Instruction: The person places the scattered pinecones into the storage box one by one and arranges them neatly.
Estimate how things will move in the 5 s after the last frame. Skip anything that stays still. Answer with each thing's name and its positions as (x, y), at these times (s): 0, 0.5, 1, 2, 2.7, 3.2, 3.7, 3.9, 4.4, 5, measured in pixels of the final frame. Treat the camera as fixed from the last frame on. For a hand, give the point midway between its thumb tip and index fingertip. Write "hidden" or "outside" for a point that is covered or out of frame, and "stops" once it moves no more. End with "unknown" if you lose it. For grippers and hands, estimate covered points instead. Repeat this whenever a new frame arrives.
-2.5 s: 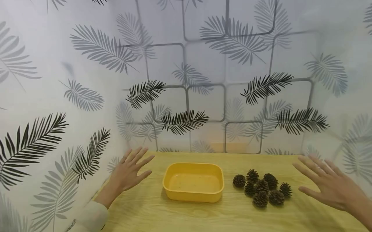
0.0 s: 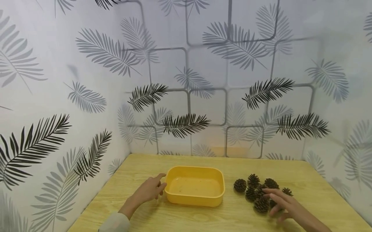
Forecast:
brown pinecone: (262, 205) (262, 205) (260, 205) (257, 203) (248, 196) (238, 191) (231, 184) (227, 180) (215, 174) (204, 171)
right hand: (261, 185) (254, 192) (251, 198) (247, 196) (241, 187) (232, 182) (227, 175) (224, 173) (213, 166) (202, 164)

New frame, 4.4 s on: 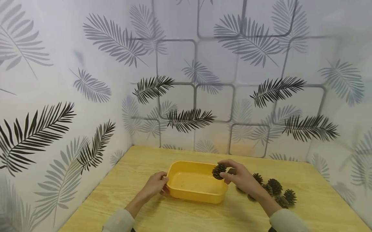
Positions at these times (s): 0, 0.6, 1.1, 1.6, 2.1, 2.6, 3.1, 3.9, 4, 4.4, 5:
brown pinecone: (219, 171) (208, 168) (198, 166) (190, 166) (186, 169) (184, 171) (182, 175) stops
right hand: (217, 164) (206, 161) (198, 159) (191, 159) (187, 162) (185, 164) (183, 167) (186, 167) (186, 168) (188, 167) (191, 166)

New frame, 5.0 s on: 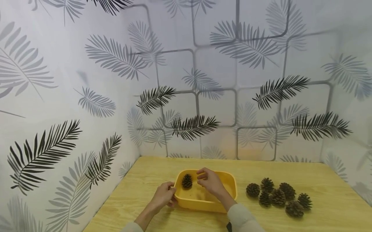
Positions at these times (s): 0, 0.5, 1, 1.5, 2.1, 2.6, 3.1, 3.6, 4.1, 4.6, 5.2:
right hand: (197, 173) (199, 171) (202, 168) (211, 165) (219, 166) (229, 168) (237, 166) (242, 166) (246, 169) (247, 174) (244, 179)

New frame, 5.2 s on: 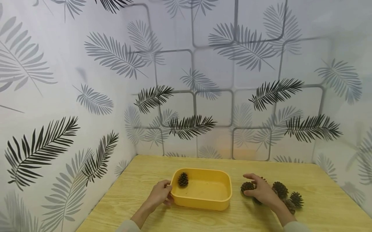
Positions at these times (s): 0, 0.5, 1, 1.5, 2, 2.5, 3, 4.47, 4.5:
brown pinecone: (247, 188) (247, 188) (247, 187) (247, 186) (247, 182) (246, 177) (245, 174) (239, 169) (239, 169)
right hand: (239, 178) (239, 180) (239, 182) (239, 180) (238, 177) (238, 171) (238, 169) (235, 160) (235, 160)

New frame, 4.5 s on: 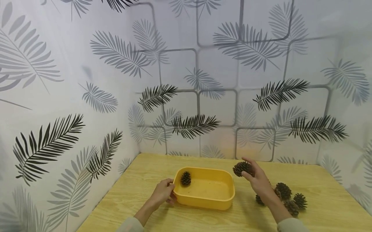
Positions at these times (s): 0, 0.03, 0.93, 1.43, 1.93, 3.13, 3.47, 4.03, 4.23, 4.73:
brown pinecone: (242, 169) (242, 169) (231, 169) (223, 169) (214, 169) (197, 172) (194, 173) (188, 178) (187, 180) (187, 184)
right hand: (239, 160) (238, 160) (230, 161) (223, 161) (213, 161) (198, 165) (194, 166) (188, 170) (187, 171) (185, 175)

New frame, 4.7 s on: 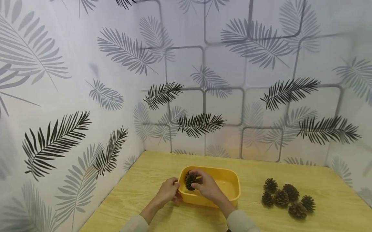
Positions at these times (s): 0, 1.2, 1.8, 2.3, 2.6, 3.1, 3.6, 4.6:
brown pinecone: (192, 183) (190, 187) (190, 187) (189, 188) stops
right hand: (191, 174) (190, 180) (191, 179) (192, 182) (191, 183) (192, 183) (193, 180) (194, 173)

